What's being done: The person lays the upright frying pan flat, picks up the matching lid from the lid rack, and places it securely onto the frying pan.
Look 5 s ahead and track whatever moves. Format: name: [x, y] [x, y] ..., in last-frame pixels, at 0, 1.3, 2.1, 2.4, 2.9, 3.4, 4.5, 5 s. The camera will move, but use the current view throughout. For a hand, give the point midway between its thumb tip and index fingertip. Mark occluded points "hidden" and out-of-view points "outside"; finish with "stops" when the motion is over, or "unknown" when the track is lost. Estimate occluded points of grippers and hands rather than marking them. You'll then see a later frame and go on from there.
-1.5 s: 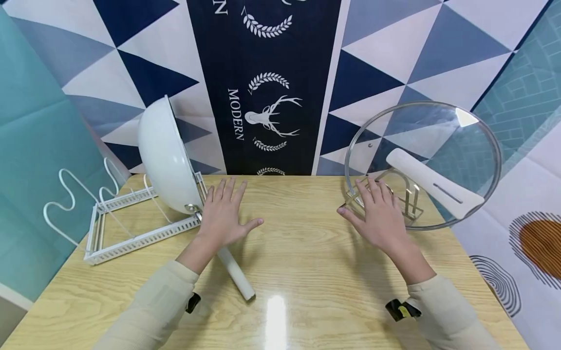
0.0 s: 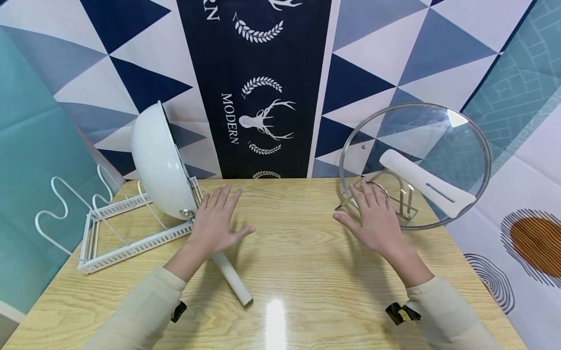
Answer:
left hand: [256, 208] [248, 218] [242, 229] [237, 234] [231, 238] [226, 239] [211, 242] [209, 243]

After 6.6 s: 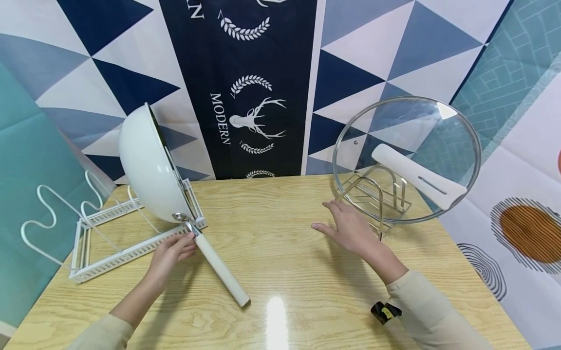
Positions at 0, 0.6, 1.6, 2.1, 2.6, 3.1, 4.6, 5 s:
left hand: [201, 233] [208, 232] [215, 229] stops
right hand: [329, 213] [327, 214] [320, 217] [319, 219] [315, 221] [311, 222] [303, 226] [300, 228]

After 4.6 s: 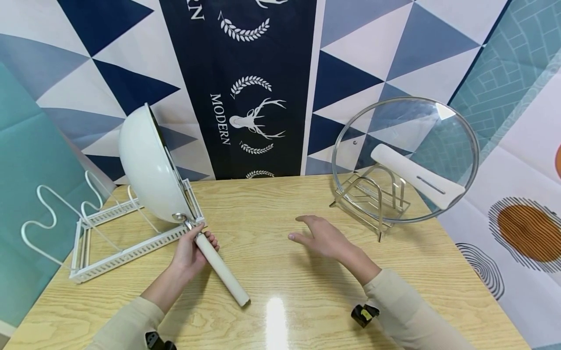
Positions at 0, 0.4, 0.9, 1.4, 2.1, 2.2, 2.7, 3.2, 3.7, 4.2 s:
right hand: [302, 226] [300, 228] [298, 230] [299, 231] [295, 233] [295, 233] [293, 234] [290, 234] [288, 235] [286, 236]

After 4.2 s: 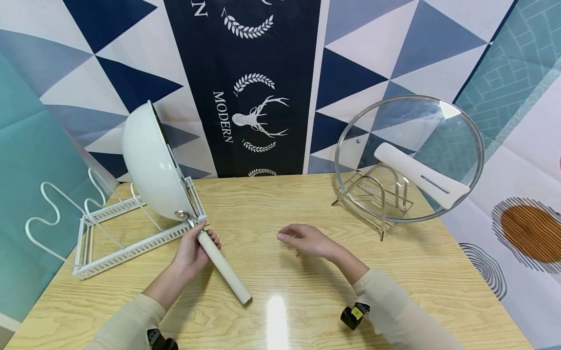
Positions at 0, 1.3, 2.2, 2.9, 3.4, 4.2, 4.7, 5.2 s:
right hand: [288, 234] [281, 238] [278, 239] [276, 240] [274, 241] [267, 243] stops

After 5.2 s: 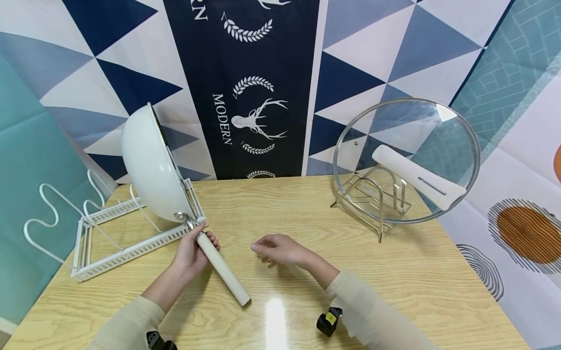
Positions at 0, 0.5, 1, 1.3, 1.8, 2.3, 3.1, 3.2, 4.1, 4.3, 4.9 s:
right hand: [262, 247] [262, 246] [259, 246] [257, 246] [254, 248] [249, 254] [238, 262] [237, 262] [224, 272] stops

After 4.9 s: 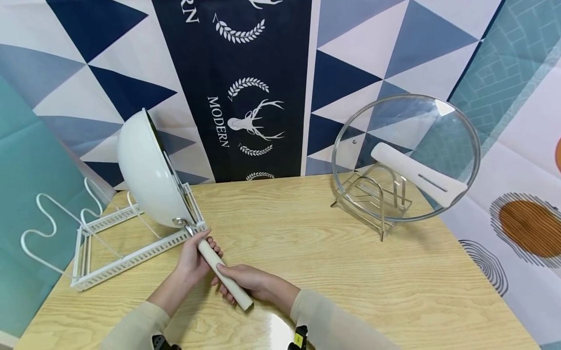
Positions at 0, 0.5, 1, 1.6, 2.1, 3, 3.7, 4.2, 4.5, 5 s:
white frying pan: [153, 179] [152, 178] [153, 178] [153, 177] [153, 177] [153, 177] [153, 175] [151, 172] [150, 170] [145, 163]

